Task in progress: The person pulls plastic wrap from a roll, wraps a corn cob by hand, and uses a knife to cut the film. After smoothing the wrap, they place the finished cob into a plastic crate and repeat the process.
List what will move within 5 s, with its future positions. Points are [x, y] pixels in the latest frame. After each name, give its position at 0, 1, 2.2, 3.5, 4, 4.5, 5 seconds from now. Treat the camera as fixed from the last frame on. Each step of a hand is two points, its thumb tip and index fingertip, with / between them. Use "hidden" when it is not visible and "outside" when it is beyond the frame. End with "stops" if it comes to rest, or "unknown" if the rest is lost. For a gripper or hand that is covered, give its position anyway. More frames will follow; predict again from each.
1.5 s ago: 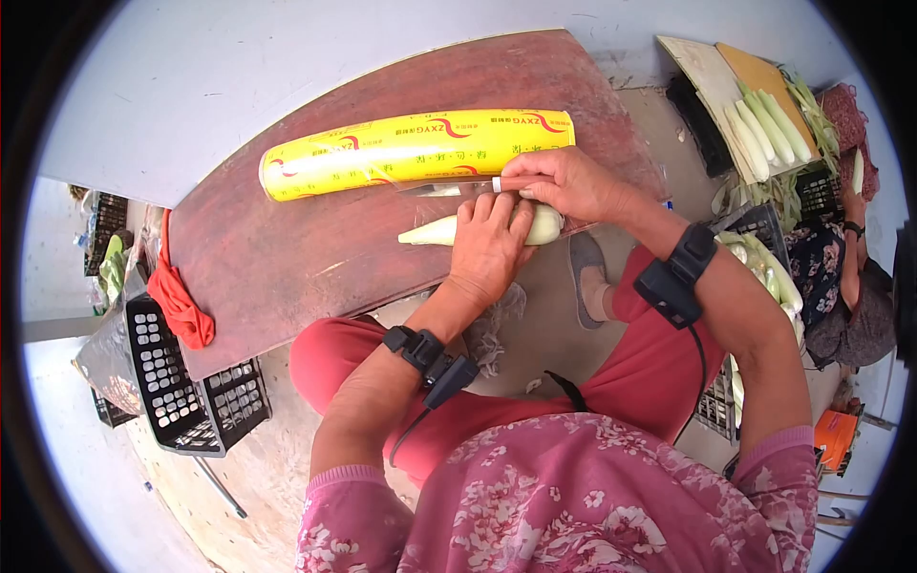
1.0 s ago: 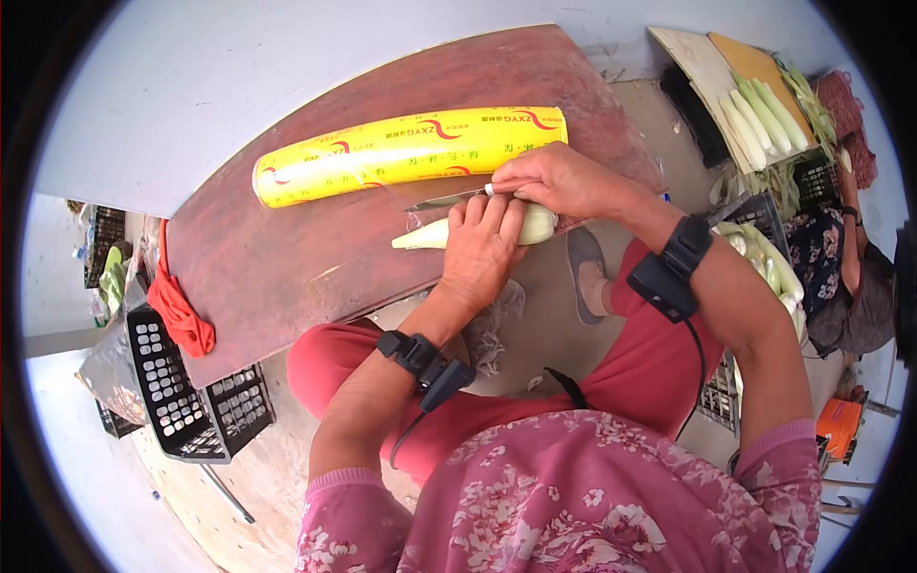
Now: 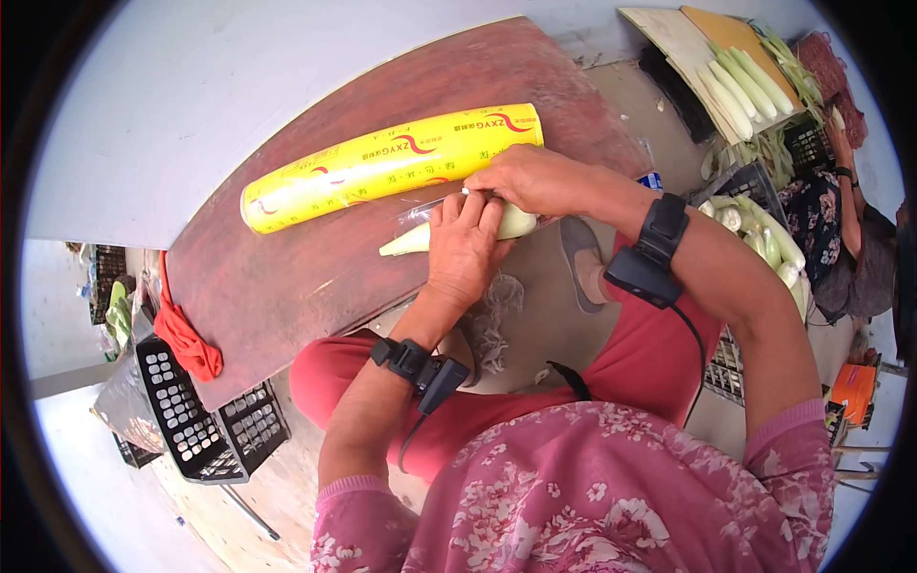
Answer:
pale green corn cob: [461, 231] [466, 233] [458, 250] [473, 270] [483, 298] [475, 253] [481, 235]
knife with pink handle: [464, 195] [595, 188] [568, 148] [612, 173] stops
left hand: [506, 243]/[501, 200] [499, 252]/[496, 217] [496, 270]/[486, 226] [465, 281]/[465, 247] [448, 302]/[451, 278] [451, 283]/[431, 251] [434, 259]/[412, 229]
right hand: [493, 191]/[475, 191] [609, 191]/[585, 181] [554, 156]/[559, 148] [506, 304]/[518, 280] [522, 304]/[536, 321] [539, 252]/[513, 242] [594, 210]/[573, 183]

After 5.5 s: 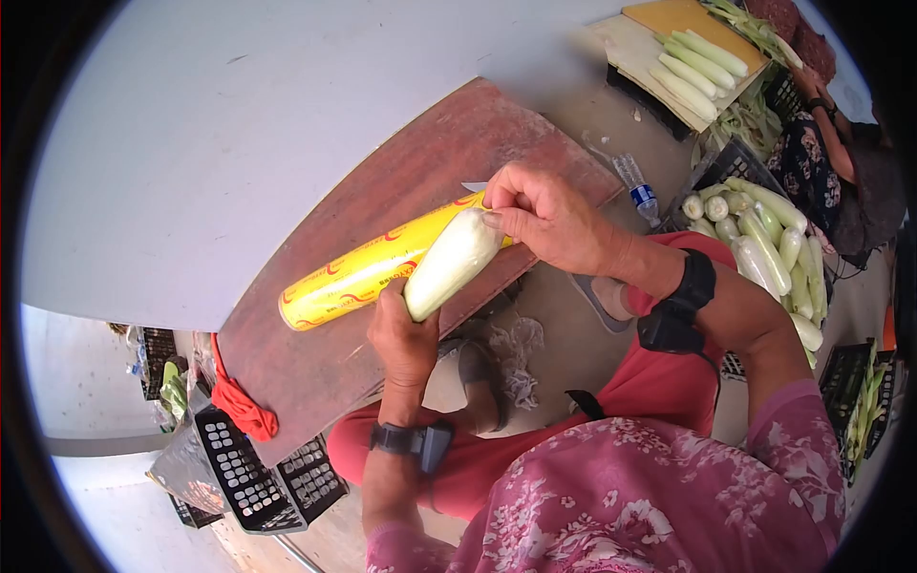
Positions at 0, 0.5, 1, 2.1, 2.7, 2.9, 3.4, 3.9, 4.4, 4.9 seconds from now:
pale green corn cob: [449, 268] [441, 255] [437, 252] [459, 248] [497, 275] [505, 279] [487, 284] [487, 289] [487, 272] [477, 268]
left hand: [430, 298]/[404, 279] [442, 289]/[413, 273] [426, 288]/[395, 269] [497, 297]/[475, 261] [520, 336]/[512, 302] [522, 328]/[512, 294] [515, 356]/[513, 321] [512, 363]/[509, 323] [510, 319]/[495, 281] [501, 310]/[481, 271]
right hand: [488, 218]/[498, 209] [487, 212]/[495, 201] [486, 213]/[491, 200] [448, 288]/[426, 192] [470, 237]/[468, 226] [472, 190]/[484, 237] [564, 122]/[430, 186] [514, 292]/[447, 250] [508, 300]/[437, 181] [477, 244]/[446, 215]

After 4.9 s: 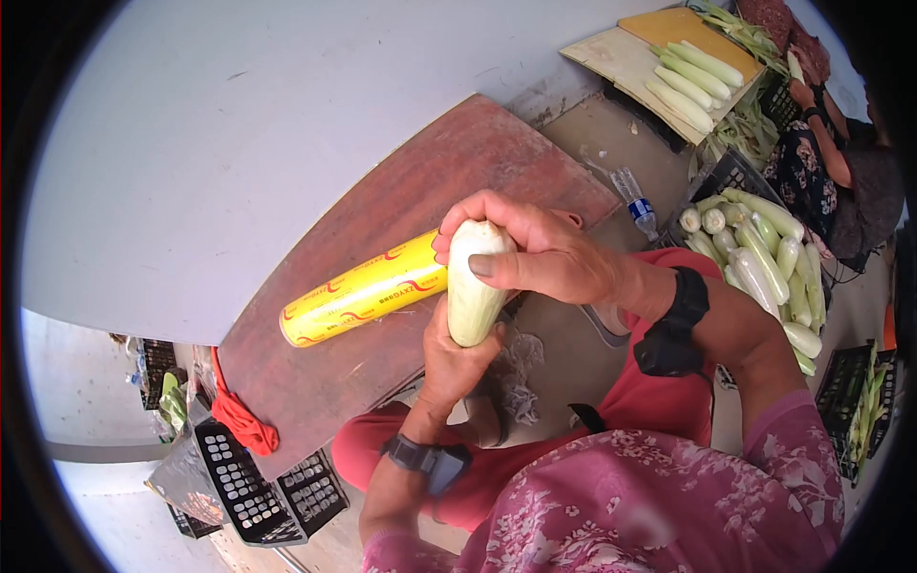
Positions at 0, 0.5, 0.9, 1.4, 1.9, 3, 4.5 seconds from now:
pale green corn cob: [476, 289] [482, 284] [466, 281] [497, 295] [492, 269] [495, 258] [496, 257]
left hand: [499, 329]/[480, 291] [504, 325]/[488, 292] [505, 337]/[490, 314] [526, 377]/[525, 342] [532, 328]/[509, 308] [528, 325]/[520, 315] [543, 318]/[517, 289]
right hand: [475, 270]/[445, 240] [505, 168]/[435, 227] [473, 281]/[428, 217] [498, 298]/[463, 239] [466, 239]/[454, 196] [483, 181]/[464, 160] [473, 200]/[453, 174]

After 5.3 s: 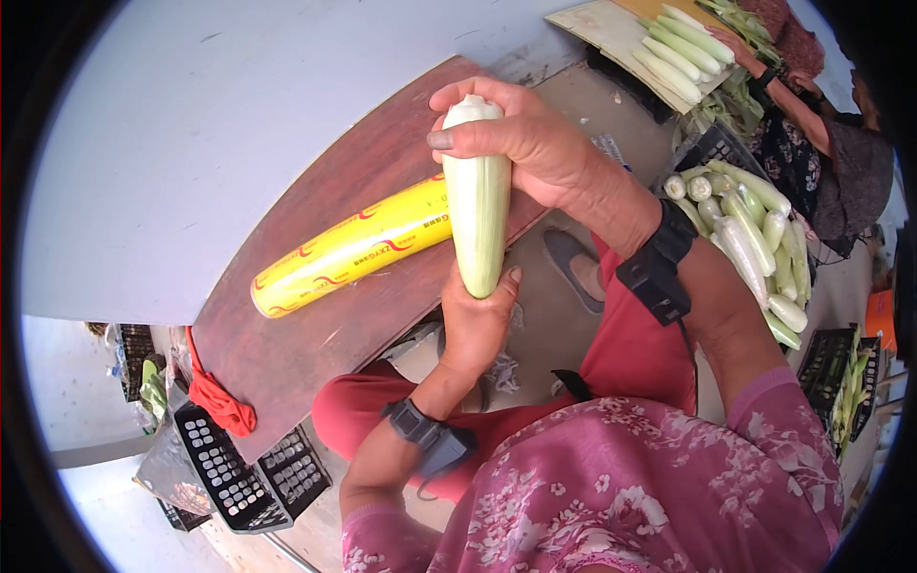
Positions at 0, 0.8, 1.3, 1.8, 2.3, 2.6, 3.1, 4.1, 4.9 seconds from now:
pale green corn cob: [477, 203] [478, 197] [504, 191] [468, 217] [438, 225] [462, 234] [472, 246] [470, 260] [470, 257]
left hand: [517, 271]/[501, 259] [504, 267]/[494, 266] [421, 231]/[440, 228] [516, 245]/[483, 219] [476, 284]/[473, 226] [486, 312]/[497, 246] [512, 318]/[505, 253] [503, 307]/[498, 251] [498, 317]/[499, 267]
right hand: [446, 141]/[433, 109] [444, 132]/[442, 104] [475, 105]/[480, 85] [442, 121]/[438, 125] [487, 101]/[420, 123] [506, 78]/[404, 125] [485, 236]/[397, 160] [453, 240]/[399, 220] [469, 273]/[427, 226]

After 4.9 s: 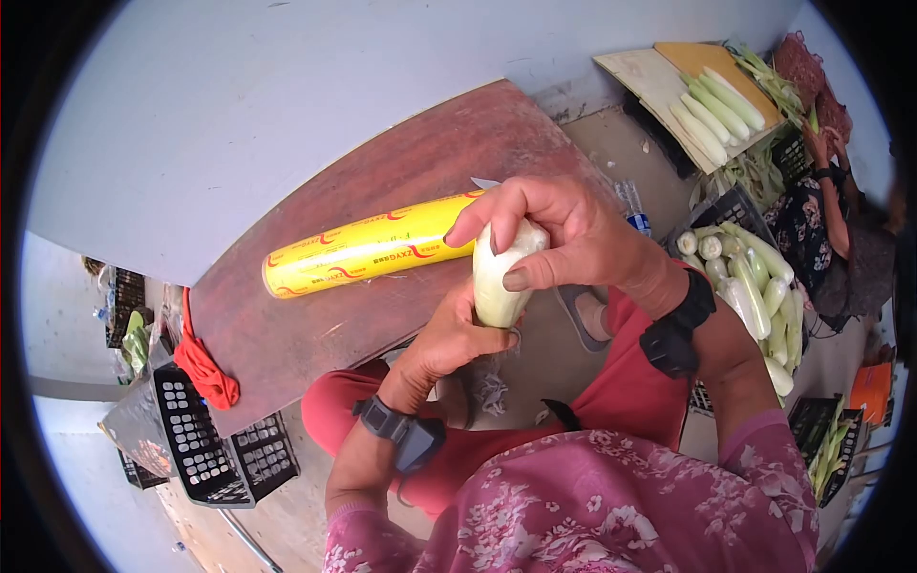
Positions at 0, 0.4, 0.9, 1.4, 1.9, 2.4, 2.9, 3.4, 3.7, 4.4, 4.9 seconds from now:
pale green corn cob: [504, 278] [503, 271] [498, 263] [495, 264] [494, 259] [500, 278] [511, 267] [507, 259] [514, 253] [543, 195] [540, 203]
left hand: [514, 339]/[522, 292] [515, 326]/[509, 263] [502, 312]/[498, 260] [509, 321]/[506, 282] [497, 309]/[492, 264] [512, 354]/[534, 305] [502, 311]/[530, 274] [498, 280]/[522, 260] [538, 311]/[522, 251] [526, 310]/[512, 272] [517, 295]/[510, 274]
right hand: [514, 293]/[481, 242] [491, 239]/[467, 233] [492, 204]/[468, 224] [545, 148]/[463, 195] [490, 199]/[475, 204] [537, 174]/[461, 198] [522, 156]/[479, 166] [525, 139]/[490, 139] [527, 133]/[498, 135] [588, 94]/[570, 100] [576, 99]/[557, 104]

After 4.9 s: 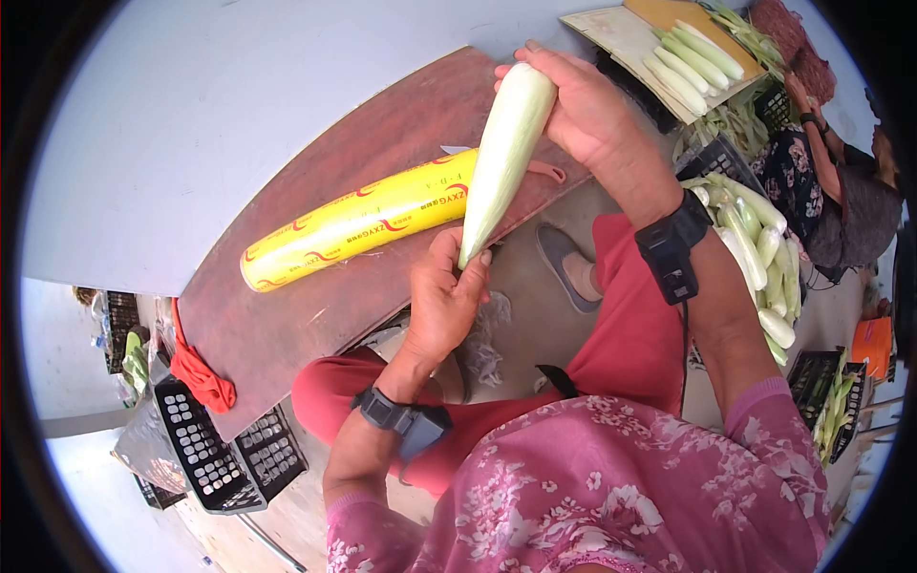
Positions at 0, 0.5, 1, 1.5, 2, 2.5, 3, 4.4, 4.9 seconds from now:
pale green corn cob: [504, 158] [492, 184] [487, 171] [499, 176] [495, 177] [517, 145] [484, 120] [766, 239] [768, 247]
left hand: [491, 257]/[483, 236] [520, 251]/[498, 222] [520, 253]/[497, 219] [523, 259]/[505, 219] [507, 255]/[527, 222] [527, 239]/[521, 242] [502, 212]/[503, 221] [534, 289]/[533, 285] [516, 290]/[515, 281]
right hand: [530, 48]/[512, 56] [483, 87]/[469, 96] [530, 60]/[466, 83] [540, 59]/[478, 78] [489, 101]/[451, 117] [518, 64]/[493, 71] [458, 163]/[459, 154] [754, 260]/[772, 243] [827, 241]/[830, 240]

